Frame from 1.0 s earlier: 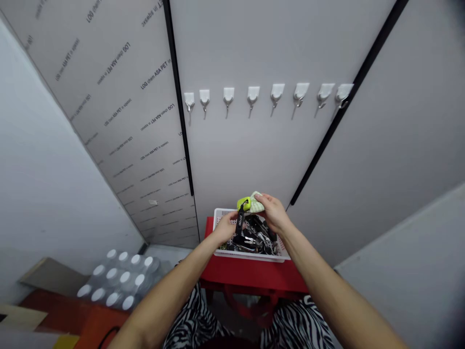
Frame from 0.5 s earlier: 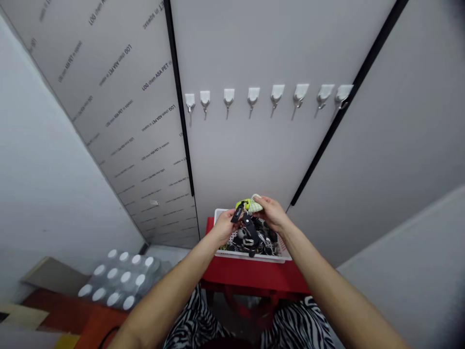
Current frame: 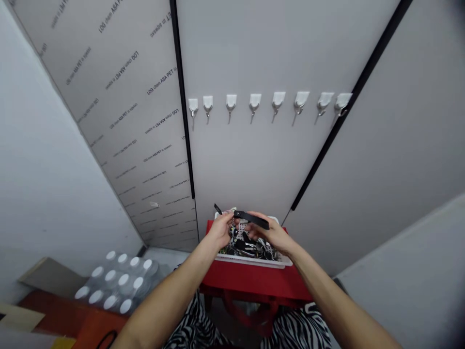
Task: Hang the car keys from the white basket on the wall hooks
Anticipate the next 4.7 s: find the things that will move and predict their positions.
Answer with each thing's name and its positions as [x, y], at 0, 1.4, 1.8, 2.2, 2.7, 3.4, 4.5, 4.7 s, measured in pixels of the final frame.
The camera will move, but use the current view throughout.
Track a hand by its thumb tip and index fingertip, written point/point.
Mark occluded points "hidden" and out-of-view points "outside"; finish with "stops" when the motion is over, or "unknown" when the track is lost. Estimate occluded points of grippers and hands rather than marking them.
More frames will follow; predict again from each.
green sneaker keychain with black strap: [243, 221] [236, 207] [208, 175] [184, 154] [195, 166] stops
black key fob with leather strap: hidden hidden hidden hidden hidden [244, 246] [237, 222] [236, 223]
left hand: [235, 212]/[236, 215] [235, 189]/[234, 189] [210, 143]/[205, 141] [185, 115]/[180, 116] [186, 139]/[185, 136] [238, 248]/[241, 240] [238, 229]/[233, 222] [238, 233]/[233, 226]
right hand: [253, 224]/[246, 214] [235, 177]/[238, 178] [212, 133]/[221, 130] [188, 107]/[194, 112] [199, 134]/[200, 135] [251, 246]/[248, 241] [245, 223]/[242, 219] [249, 215]/[247, 211]

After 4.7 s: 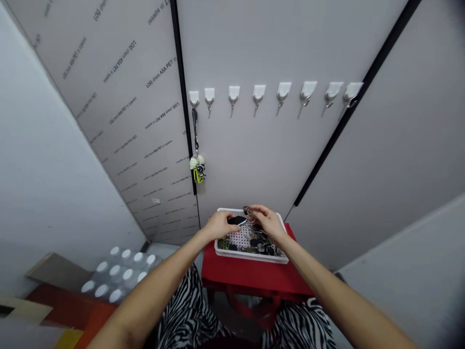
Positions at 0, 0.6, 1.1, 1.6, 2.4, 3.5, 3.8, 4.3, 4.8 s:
black key fob with leather strap: [239, 219] [239, 219] [241, 217] [223, 180] [215, 148] [210, 138] stops
left hand: [241, 229]/[236, 222] [240, 224]/[235, 216] [241, 216]/[242, 211] [223, 154]/[226, 160] unknown
right hand: [252, 211]/[250, 207] [253, 213]/[248, 221] [242, 204]/[244, 198] [222, 160]/[225, 155] [211, 128]/[212, 127] [265, 237]/[264, 235] [257, 229]/[255, 226] [249, 231]/[250, 228] [248, 214]/[247, 211]

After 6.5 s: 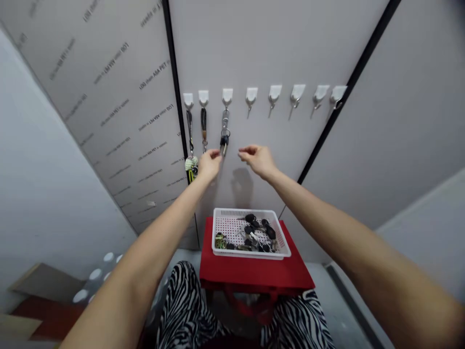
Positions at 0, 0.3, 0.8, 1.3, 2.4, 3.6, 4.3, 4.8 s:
large key bunch with silver clip: hidden hidden [251, 242] [249, 236] [250, 222] [246, 137] stops
left hand: [221, 159]/[221, 153] [235, 219]/[238, 214] [247, 247]/[250, 238] [246, 239]/[246, 236] [246, 215]/[250, 212] [247, 128]/[247, 128] [241, 229]/[244, 224] [244, 233]/[246, 227]
right hand: [240, 155]/[238, 153] [260, 223]/[257, 221] [257, 249]/[255, 246] [254, 235]/[254, 236] [249, 206]/[248, 205] [254, 122]/[251, 122] [257, 229]/[253, 221] [259, 226]/[255, 224]

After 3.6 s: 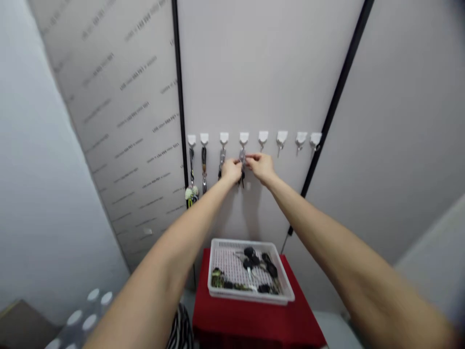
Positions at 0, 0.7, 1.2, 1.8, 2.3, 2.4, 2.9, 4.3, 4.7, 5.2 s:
key ring with black fob and brass keys: [266, 288] [266, 288] [266, 288] [262, 288] [262, 287] [261, 287] [256, 254] [260, 160] stops
left hand: [241, 165]/[241, 164] [238, 264]/[242, 258] [241, 269]/[244, 262] [237, 268]/[241, 268] [237, 269]/[241, 268] [236, 269]/[241, 267] [249, 253]/[254, 245] [251, 192]/[253, 184] [237, 264]/[241, 259] [235, 269]/[240, 265]
right hand: [247, 160]/[244, 159] [255, 265]/[250, 255] [256, 261]/[252, 259] [266, 286]/[262, 287] [271, 287]/[262, 289] [271, 289]/[263, 291] [260, 245]/[259, 246] [270, 161]/[267, 158] [260, 264]/[256, 263] [252, 267]/[250, 272]

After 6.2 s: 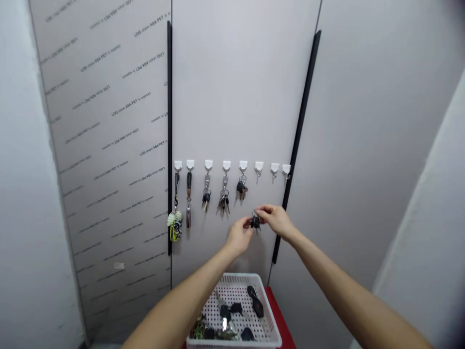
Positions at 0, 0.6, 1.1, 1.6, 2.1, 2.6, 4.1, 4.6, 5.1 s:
key ring with black-headed keys: [255, 222] [258, 181] [258, 187] stops
key ring with black and silver keys: [229, 310] [229, 310] [229, 310] [230, 307] [233, 313] [228, 311] [276, 183] [273, 187] [273, 187]
left hand: [251, 230]/[253, 219] [257, 194]/[257, 184] [229, 260]/[230, 251] [227, 309]/[229, 298] [223, 315]/[229, 304] [225, 316]/[229, 306] [277, 196]/[277, 186] [257, 250]/[258, 238] [235, 312]/[236, 300]
right hand: [256, 212]/[255, 215] [261, 174]/[259, 175] [253, 241]/[248, 235] [235, 317]/[232, 305] [237, 314]/[232, 306] [236, 312]/[232, 311] [280, 177]/[279, 178] [276, 211]/[272, 207] [251, 295]/[253, 299]

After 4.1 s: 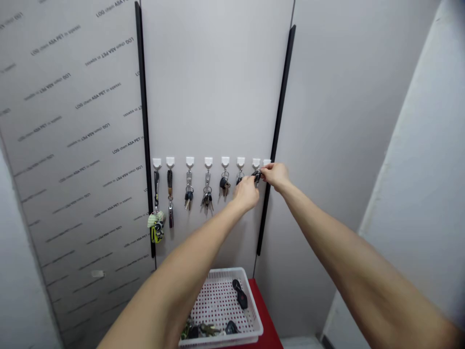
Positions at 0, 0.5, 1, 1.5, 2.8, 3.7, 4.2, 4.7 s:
black car key with oval fob: [240, 295] [240, 295] [236, 292] [234, 278] [263, 184] stops
left hand: [256, 191]/[256, 181] [238, 245]/[240, 233] [219, 307]/[220, 295] [226, 283]/[230, 271] [220, 232]/[221, 220] [191, 203]/[174, 174] [162, 215]/[155, 198] [149, 209]/[143, 196]
right hand: [260, 171]/[259, 172] [257, 205]/[253, 201] [235, 288]/[237, 292] [241, 269]/[239, 273] unknown

